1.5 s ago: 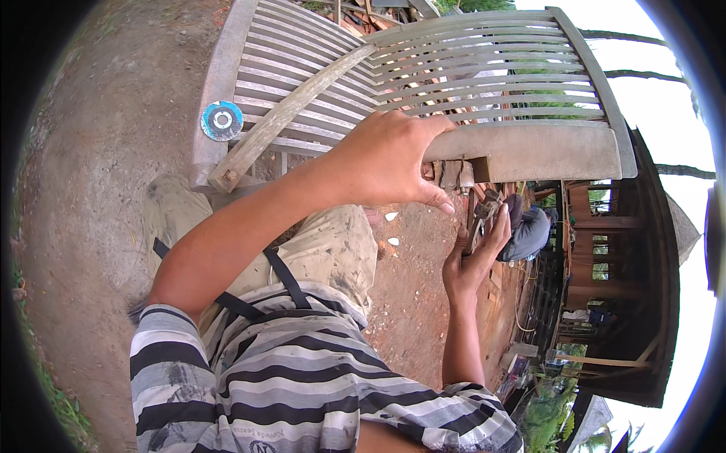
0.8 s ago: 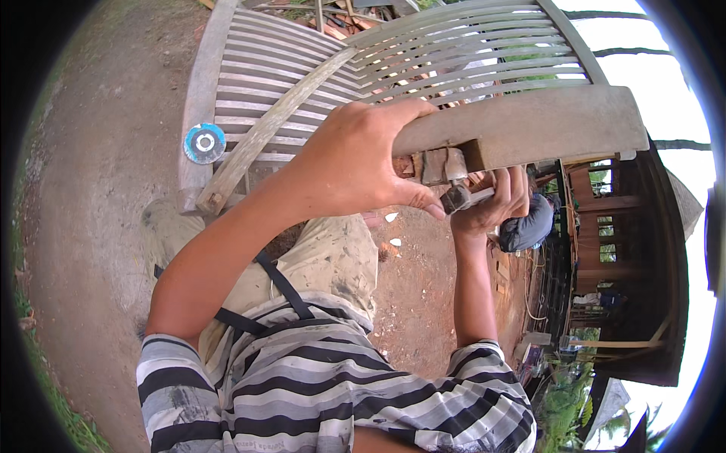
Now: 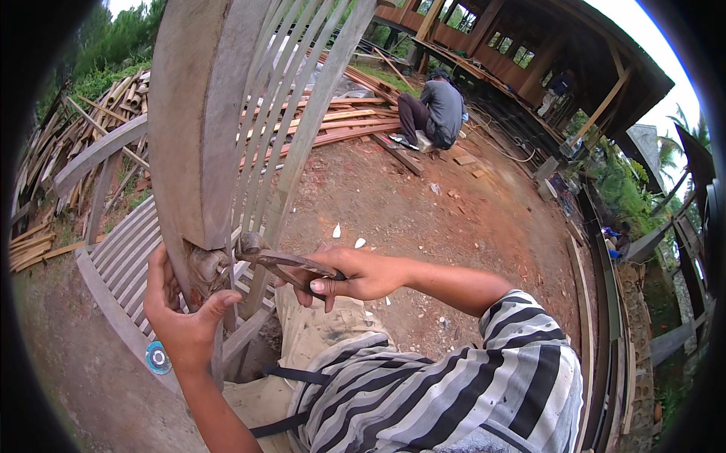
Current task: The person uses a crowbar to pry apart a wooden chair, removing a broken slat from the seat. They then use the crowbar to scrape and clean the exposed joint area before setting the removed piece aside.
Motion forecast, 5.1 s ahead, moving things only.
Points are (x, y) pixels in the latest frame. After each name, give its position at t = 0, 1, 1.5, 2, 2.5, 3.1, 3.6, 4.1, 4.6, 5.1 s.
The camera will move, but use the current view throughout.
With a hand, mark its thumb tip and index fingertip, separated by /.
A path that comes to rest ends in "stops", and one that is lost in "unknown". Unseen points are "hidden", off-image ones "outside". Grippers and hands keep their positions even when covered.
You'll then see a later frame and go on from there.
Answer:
rusty metal pincers: (284, 263) (272, 243) (292, 210) (302, 184) (297, 179) (303, 187) (291, 174) (296, 218) (302, 193) (286, 201)
weathered wooden chair armrest piece: (195, 147) (198, 177) (209, 157) (202, 169) (182, 197) (187, 191) (183, 195) (185, 189) (206, 175) (206, 182)
left hand: (245, 291)/(177, 238) (243, 293)/(179, 236) (256, 290)/(185, 231) (260, 284)/(180, 227) (251, 283)/(171, 233) (252, 275)/(176, 222) (253, 279)/(170, 225) (245, 274)/(170, 221) (267, 280)/(184, 222) (263, 277)/(182, 221)
right hand: (315, 295)/(284, 282) (303, 231)/(268, 214) (309, 176)/(269, 168) (282, 147)/(302, 159) (275, 146)/(279, 127) (267, 234)/(295, 183) (258, 163)/(255, 122) (263, 253)/(267, 232) (278, 158)/(273, 131) (259, 193)/(261, 142)

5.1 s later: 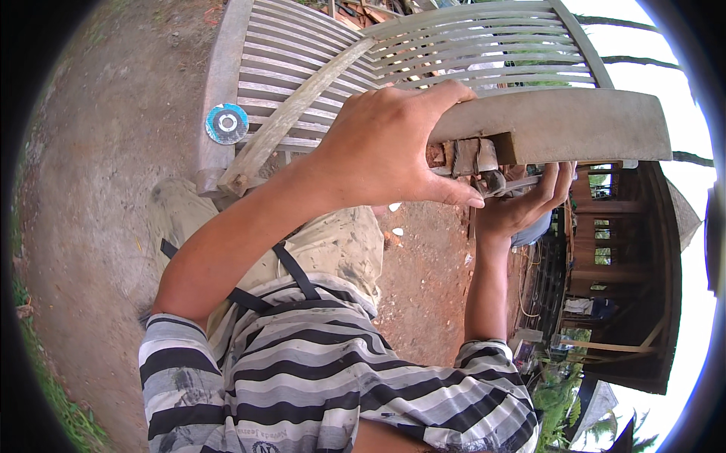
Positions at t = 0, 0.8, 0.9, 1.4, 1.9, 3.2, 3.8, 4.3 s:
rusty metal pincers: (508, 185) (505, 174) (498, 175) (514, 171) (505, 170) (355, 262) (427, 231) (399, 242)
weathered wooden chair armrest piece: (528, 127) (529, 112) (529, 114) (531, 110) (526, 112) (492, 142) (437, 179) (417, 201)
left hand: (458, 202)/(461, 99) (457, 185)/(463, 91) (458, 185)/(461, 92) (460, 192)/(459, 88) (458, 190)/(458, 91) (456, 171)/(437, 126) (403, 169)/(402, 162) (407, 166)/(384, 181)
right hand: (491, 154)/(551, 153) (504, 148)/(521, 157) (474, 153)/(509, 161) (517, 141)/(546, 133) (498, 145)/(529, 143) (344, 282)/(338, 259) (426, 224)/(416, 214) (415, 221)/(403, 217)

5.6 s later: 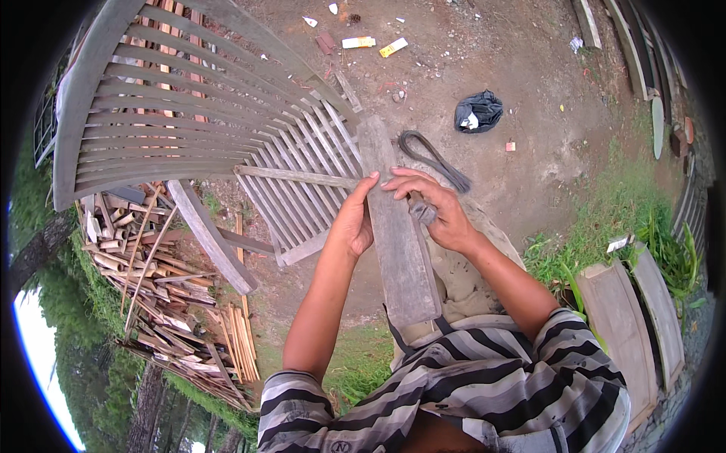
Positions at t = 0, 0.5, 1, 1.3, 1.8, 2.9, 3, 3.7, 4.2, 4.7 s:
rusty metal pincers: (422, 211) (450, 193) (419, 195) (433, 196) (438, 213) (414, 196) (414, 195) (427, 224) (454, 211) (431, 201)
weathered wooden chair armrest piece: (397, 232) (360, 194) (354, 174) (347, 163) (350, 153) (345, 152) (345, 151) (349, 150) (352, 152) (347, 146)
left hand: (374, 172)/(390, 176) (354, 182)/(357, 178) (361, 178)/(364, 175) (364, 158)/(393, 163) (361, 164)/(387, 170) (358, 164)/(389, 171) (358, 164)/(388, 170) (358, 164)/(389, 170) (371, 167)/(398, 177) (371, 163)/(400, 176)
right hand: (407, 201)/(399, 192) (448, 200)/(434, 194) (416, 221)/(408, 199) (421, 222)/(417, 202) (449, 226)/(431, 182) (417, 183)/(410, 164) (417, 185)/(411, 165) (439, 231)/(435, 207) (454, 232)/(441, 210) (438, 210)/(419, 166)

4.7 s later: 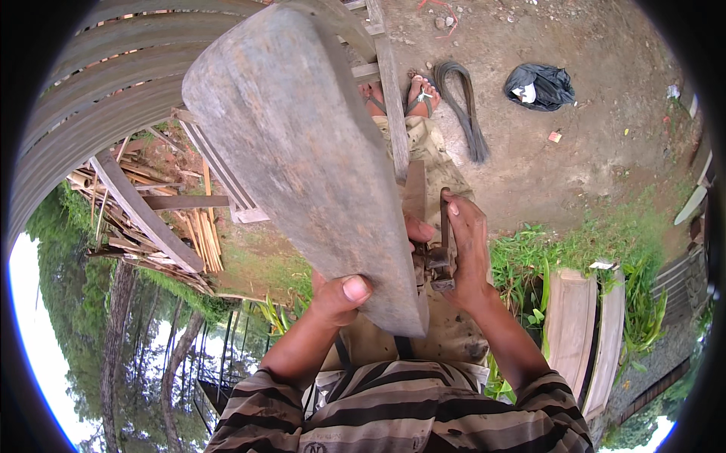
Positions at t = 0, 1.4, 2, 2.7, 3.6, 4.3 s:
rusty metal pincers: (441, 249) (484, 250) (500, 254) (493, 257) (440, 232) (442, 247)
weathered wooden chair armrest piece: (318, 170) (345, 170) (370, 191) (346, 197) (328, 184) (318, 185)
left hand: (352, 281)/(408, 250) (354, 269)/(410, 232) (372, 293)/(420, 223) (344, 284)/(404, 239) (353, 301)/(406, 256) (352, 306)/(403, 260)
right hand: (445, 247)/(447, 201) (525, 258)/(493, 212) (569, 248)/(510, 211) (570, 267)/(530, 212) (405, 238)/(441, 180) (418, 209)/(428, 185)

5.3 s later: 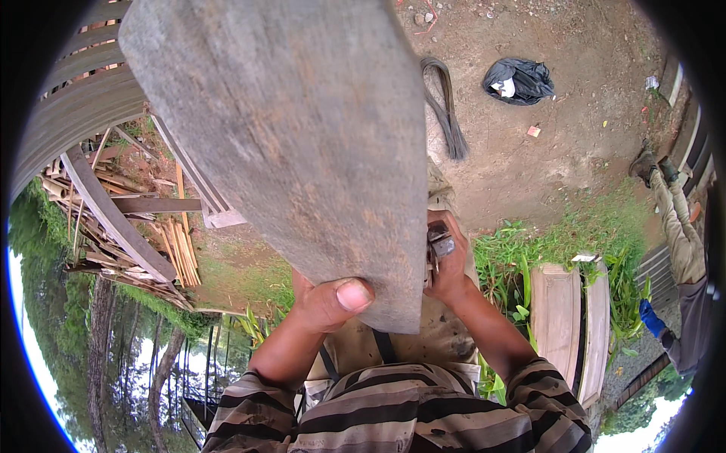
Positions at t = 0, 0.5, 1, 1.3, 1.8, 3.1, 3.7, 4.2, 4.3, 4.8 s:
rusty metal pincers: (438, 247) (438, 244) (442, 259) (443, 257) (449, 260) (449, 271) (446, 268) (441, 270) (440, 271) (464, 317)
weathered wooden chair armrest piece: (312, 147) (307, 143) (311, 138) (311, 141) (327, 146) (323, 149) (317, 146) (314, 140) (317, 138) (375, 186)
left hand: (339, 288)/(391, 241) (339, 281)/(394, 237) (345, 278)/(394, 237) (349, 281)/(397, 237) (349, 281)/(393, 239) (345, 288)/(390, 248) (345, 285)/(393, 245) (334, 268)/(387, 229) (337, 261)/(386, 219) (381, 248)/(400, 193)
right hand: (418, 247)/(415, 216) (430, 258)/(451, 194) (431, 265)/(437, 207) (427, 269)/(436, 208) (421, 258)/(438, 202) (432, 268)/(447, 201) (420, 269)/(440, 209) (424, 297)/(446, 228) (422, 306)/(449, 236) (440, 343)/(464, 295)

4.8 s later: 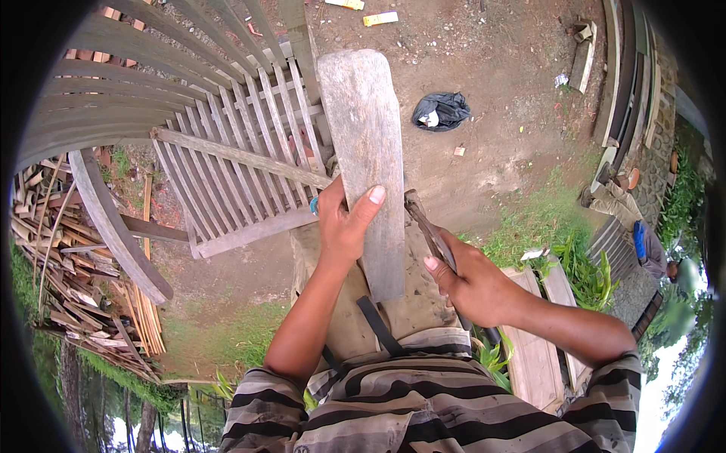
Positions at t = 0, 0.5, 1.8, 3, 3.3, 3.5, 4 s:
rusty metal pincers: (437, 243) (437, 253) (410, 218) (434, 216) (413, 203) (407, 208) (402, 212)
weathered wooden chair armrest piece: (369, 164) (387, 178) (372, 171) (386, 165) (375, 162) (363, 164) (358, 164)
left hand: (381, 190)/(380, 174) (390, 189)/(384, 170) (383, 205)/(380, 188) (389, 178)/(384, 164) (381, 180)/(379, 171) (371, 180)/(372, 175) (368, 189)/(366, 181)
right hand: (428, 258)/(432, 237) (426, 260)/(424, 239) (399, 232)/(407, 193) (429, 241)/(430, 188) (403, 225)/(412, 181) (399, 226)/(408, 183) (388, 223)/(408, 185)

